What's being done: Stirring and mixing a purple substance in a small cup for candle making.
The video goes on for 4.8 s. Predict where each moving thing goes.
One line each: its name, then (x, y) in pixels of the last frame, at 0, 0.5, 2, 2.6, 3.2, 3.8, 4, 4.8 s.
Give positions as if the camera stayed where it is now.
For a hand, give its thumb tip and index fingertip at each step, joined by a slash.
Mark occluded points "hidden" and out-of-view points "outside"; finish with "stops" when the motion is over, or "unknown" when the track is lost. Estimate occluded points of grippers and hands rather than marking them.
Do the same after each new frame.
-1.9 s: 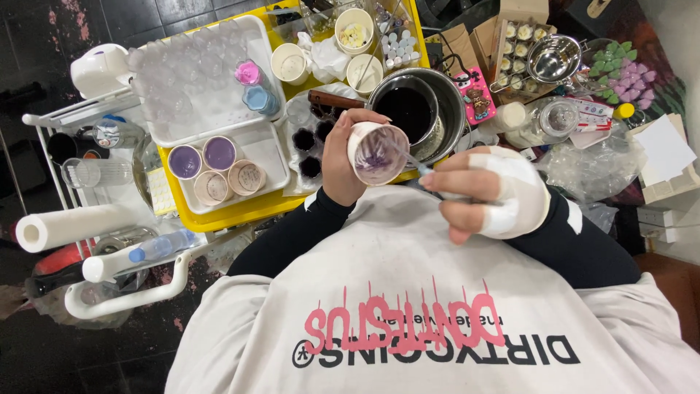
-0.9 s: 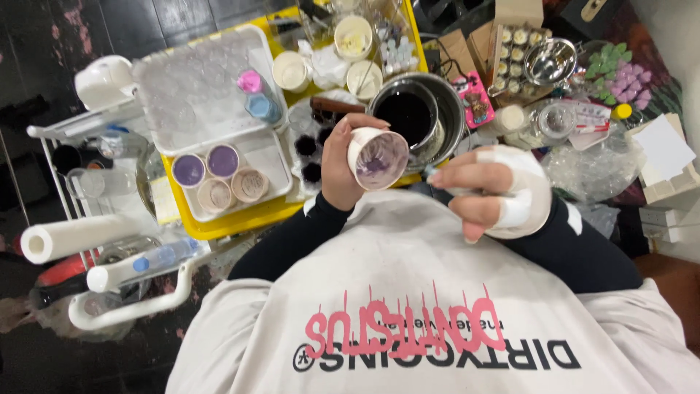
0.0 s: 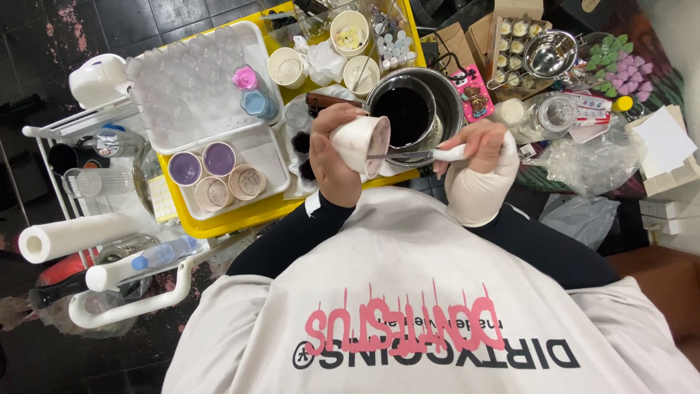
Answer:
paper cup with purple wax residue: (362, 144) (336, 130) (332, 174) (336, 171) stops
metal stirring spoon with white handle: (424, 154) (446, 121) (425, 103) (444, 123) (434, 114) (428, 103) (430, 103) (438, 102)
left hand: (316, 141)/(351, 117) (283, 132)/(320, 107) (286, 148)/(326, 146) (292, 143)/(331, 142) stops
right hand: (503, 138)/(472, 148) (545, 104)/(506, 123) (437, 104)/(431, 104) (471, 125)/(463, 143) (461, 81)/(451, 96) (455, 82)/(447, 91) (463, 80)/(454, 93) (486, 63)/(469, 84)

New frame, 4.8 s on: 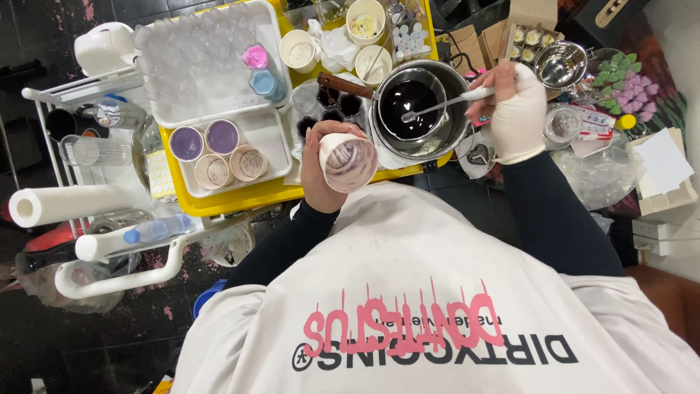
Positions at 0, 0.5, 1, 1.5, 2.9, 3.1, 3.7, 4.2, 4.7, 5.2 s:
paper cup with purple wax residue: (348, 162) (345, 163) (344, 163) (345, 161) (380, 131) (382, 132) (388, 140) (392, 141) stops
metal stirring spoon with white handle: (455, 101) (471, 98) (480, 93) (460, 106) (414, 171) (412, 152) (428, 163) (415, 168) (429, 166) (430, 163)
left hand: (309, 132)/(343, 133) (306, 134)/(339, 134) (305, 135)/(340, 135) (306, 132)/(339, 132) (347, 92)/(388, 99) (350, 94)/(389, 102) (354, 99)/(392, 109) (357, 102)/(395, 108) (358, 101)/(397, 110) (361, 99)/(400, 112)
right hand: (509, 64)/(489, 84) (531, 56)/(513, 77) (541, 55)/(520, 79) (514, 93)/(495, 113) (438, 227)/(447, 207) (434, 196)/(426, 176) (451, 230)/(456, 199) (446, 226)/(449, 211) (451, 234)/(461, 204) (450, 227)/(463, 204)

